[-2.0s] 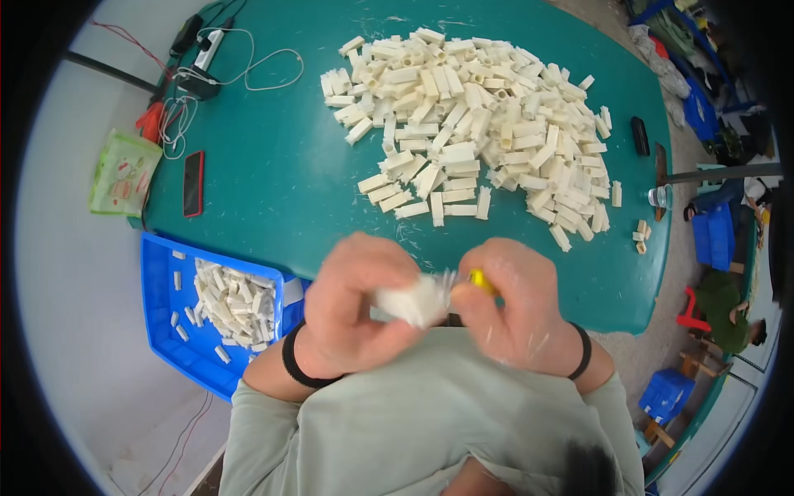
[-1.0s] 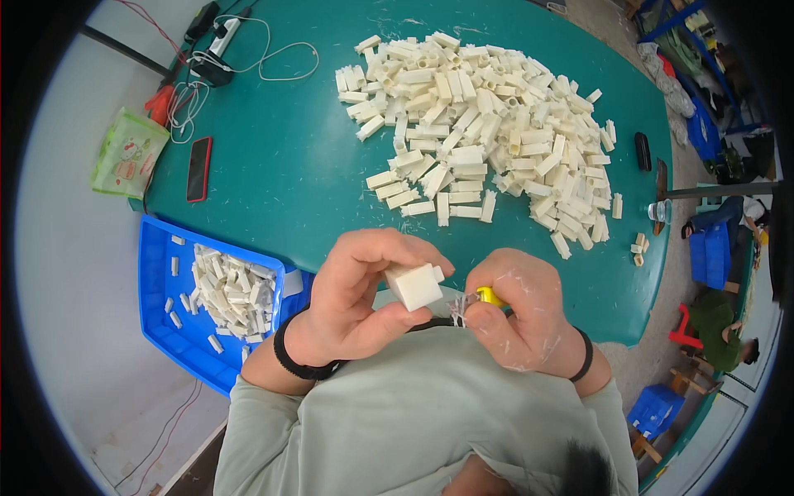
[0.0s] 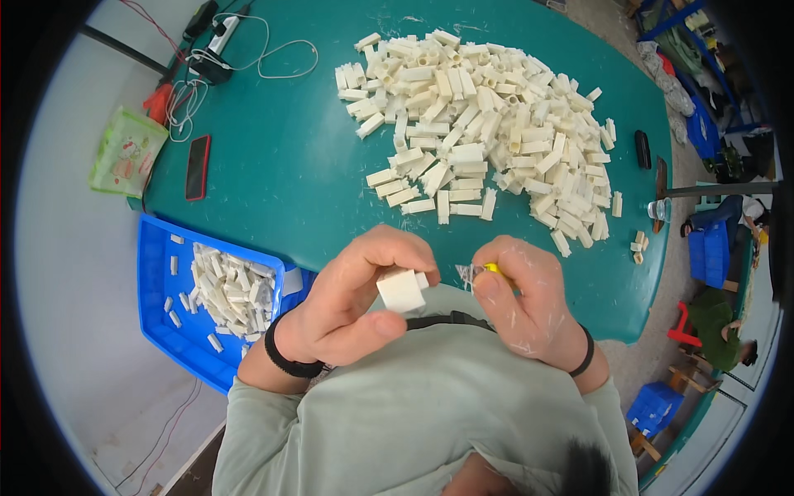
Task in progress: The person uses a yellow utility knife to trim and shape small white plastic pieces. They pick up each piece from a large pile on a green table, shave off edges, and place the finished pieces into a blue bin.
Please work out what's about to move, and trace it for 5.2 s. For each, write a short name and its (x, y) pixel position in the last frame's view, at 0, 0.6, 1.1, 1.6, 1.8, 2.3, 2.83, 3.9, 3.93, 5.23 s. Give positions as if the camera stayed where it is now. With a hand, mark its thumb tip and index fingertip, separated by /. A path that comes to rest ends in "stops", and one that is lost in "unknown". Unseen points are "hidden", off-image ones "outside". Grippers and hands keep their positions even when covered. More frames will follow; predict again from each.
yellow utility knife: (490, 270) (484, 280) (462, 244) (467, 273) (512, 296) (513, 311) (475, 324) hidden hidden (498, 290)
white plastic piece: (402, 289) (415, 274) (388, 280) (402, 242) (444, 277) (421, 271) (449, 261) (223, 265) (229, 264) hidden
white plastic piece: (418, 206) (418, 206) (418, 206) (418, 206) (418, 206) (418, 206) (418, 206) (418, 206) (418, 206) (435, 268)
left hand: (425, 340)/(420, 267) (412, 271)/(403, 267) (412, 286)/(378, 257) (402, 246)/(361, 214) (437, 303)/(408, 235) (414, 293)/(388, 269) (414, 305)/(409, 305) (231, 261)/(220, 250) (242, 254)/(232, 242) (444, 291)/(444, 244)
right hand: (466, 281)/(482, 277) (454, 288)/(473, 282) (442, 255)/(467, 251) (431, 283)/(457, 261) (454, 303)/(479, 283) (467, 323)/(485, 305) (441, 338)/(459, 325) (521, 244)/(511, 257) (521, 241)/(510, 254) (472, 299)/(481, 289)

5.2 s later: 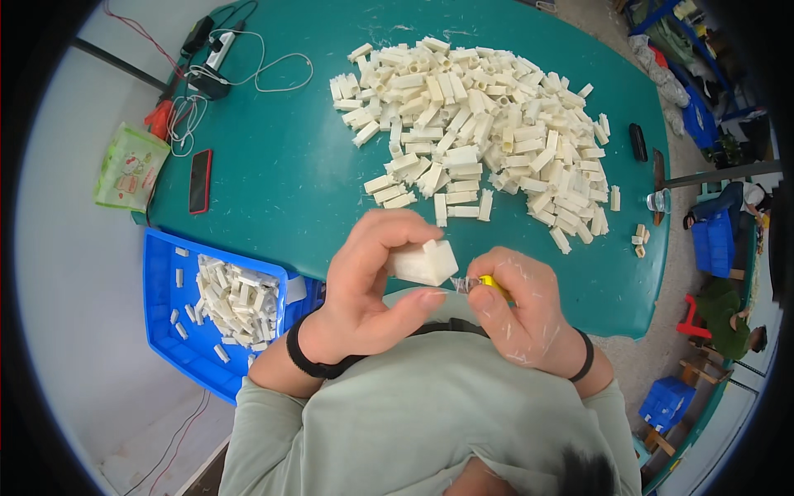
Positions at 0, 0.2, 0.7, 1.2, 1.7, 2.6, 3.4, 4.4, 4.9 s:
yellow utility knife: (489, 283) (486, 288) (486, 289) (487, 292) (498, 257) (483, 294) (483, 293) (501, 259) (478, 298)
white plastic piece: (424, 263) (413, 261) (414, 279) (419, 288) (448, 306) (419, 279) (419, 296) (427, 347) (397, 253)
left hand: (436, 287)/(431, 239) (431, 286)/(420, 237) (433, 289)/(406, 254) (436, 301)/(414, 266) (449, 324)/(455, 281) (431, 302)/(411, 255) (432, 326)/(428, 287) (431, 359)/(430, 320) (390, 271)/(366, 207)
right hand: (462, 293)/(473, 284) (459, 300)/(472, 289) (456, 301)/(477, 290) (453, 303)/(476, 290) (475, 265)/(488, 267) (451, 309)/(475, 294) (453, 294)/(481, 280) (464, 278)/(491, 269) (440, 312)/(454, 293)

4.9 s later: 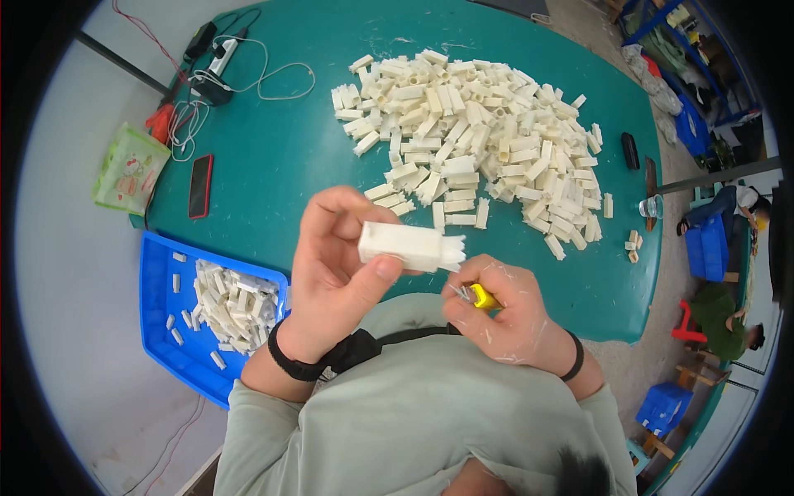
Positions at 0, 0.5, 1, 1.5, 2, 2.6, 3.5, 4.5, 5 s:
yellow utility knife: (480, 295) (495, 304) (496, 298) (476, 297) (477, 297) (517, 250) (495, 230) (482, 295) (599, 297)
white plastic piece: (409, 247) (437, 293) (428, 277) (434, 241) (431, 243) (267, 246) hidden hidden hidden
white plastic piece: (401, 208) (401, 208) (401, 208) (401, 208) (401, 208) (401, 208) (411, 205) (531, 333) (626, 288)
left hand: (400, 266)/(377, 206) (433, 317)/(435, 253) (419, 304)/(399, 256) (424, 283)/(412, 288) (411, 291)/(409, 292) (268, 260)/(259, 244) (386, 226)/(388, 209) (423, 296)/(421, 263) (537, 306)/(550, 281)
right hand: (444, 308)/(457, 291) (454, 312)/(467, 295) (445, 312)/(468, 279) (448, 310)/(464, 296) (443, 306)/(468, 295) (505, 257)/(502, 262) (480, 230)/(487, 233) (451, 302)/(459, 272) (562, 303)/(568, 269)

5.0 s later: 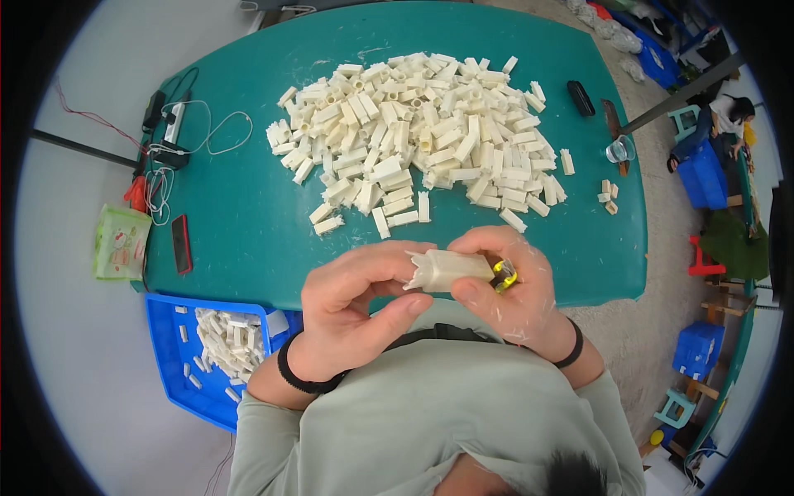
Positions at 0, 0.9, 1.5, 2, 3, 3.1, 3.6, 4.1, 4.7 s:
yellow utility knife: (502, 274) (488, 256) (497, 249) (518, 231) (454, 258) (448, 262) (431, 276) (412, 297) (383, 300)
white plastic piece: (449, 269) (492, 164) (481, 190) (493, 221) (360, 235) (347, 244) (340, 308) (288, 293) (266, 296)
left hand: (419, 297)/(419, 270) (430, 273)/(433, 254) (424, 276)/(423, 264) (421, 293)/(408, 274) (409, 276)/(367, 246) (405, 279)/(362, 249) (397, 315)/(361, 287) (370, 309)/(329, 277) (345, 315)/(313, 282)
right hand: (451, 290)/(455, 250) (465, 274)/(480, 261) (476, 269)/(478, 254) (473, 256)/(466, 217) (429, 272)/(448, 264) (420, 277)/(442, 268) (398, 293)/(426, 281) (380, 315)/(408, 298) (350, 316)/(383, 299)

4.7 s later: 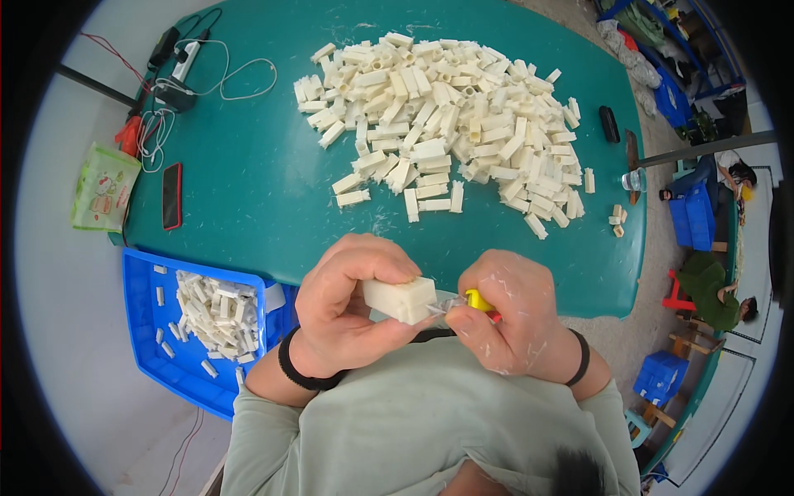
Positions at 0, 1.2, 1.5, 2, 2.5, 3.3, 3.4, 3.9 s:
yellow utility knife: (475, 299) (412, 298) (399, 309) (431, 267) (415, 277) (433, 219) (445, 211) (465, 216)
white plastic piece: (401, 299) (332, 285) (324, 304) (347, 348) (346, 282) (240, 267) (203, 281) hidden
left hand: (427, 312)/(406, 273) (356, 319)/(339, 263) (339, 327)/(322, 284) (349, 371)/(351, 322) (362, 292)/(332, 271) (253, 274)/(242, 252) (218, 278)/(212, 263) (359, 205)/(361, 188)
right hand: (436, 314)/(471, 298) (377, 312)/(406, 301) (364, 327)/(393, 309) (391, 281)/(422, 275) (384, 286)/(409, 285) (424, 221)/(442, 237) (441, 212)/(452, 230) (464, 217)/(468, 230)

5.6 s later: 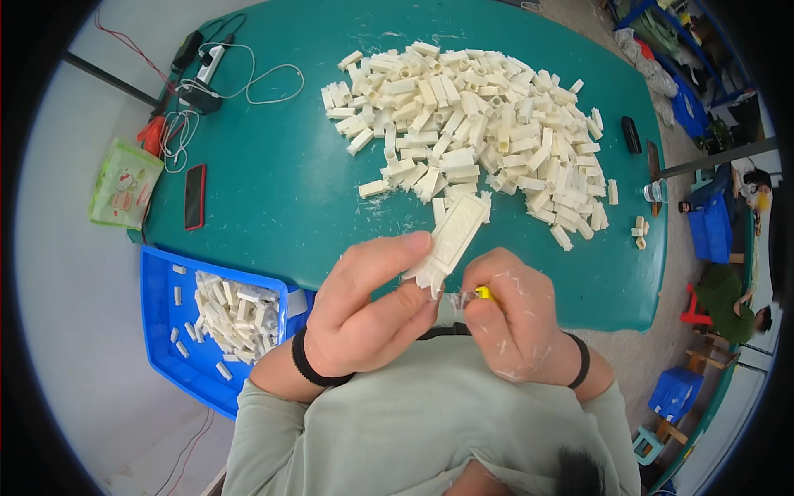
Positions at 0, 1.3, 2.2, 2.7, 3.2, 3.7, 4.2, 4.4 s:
yellow utility knife: (481, 293) (517, 266) (478, 279) (477, 285) (485, 255) (476, 279) (473, 288) (475, 291)
white plastic piece: (449, 239) (450, 254) (405, 262) (408, 271) (445, 328) (392, 269) (395, 275) (397, 277)
left hand: (426, 292)/(425, 282) (411, 293)/(391, 279) (424, 282)/(400, 245) (427, 297)/(398, 261) (440, 332)/(439, 301) (426, 307)/(399, 238) (411, 318)/(390, 255) (408, 319)/(390, 259)
right hand: (455, 306)/(469, 292) (463, 265)/(472, 237) (447, 291)/(467, 283) (439, 297)/(471, 287) (450, 266)/(478, 262) (447, 289)/(469, 282) (441, 305)/(466, 288) (442, 307)/(468, 291)

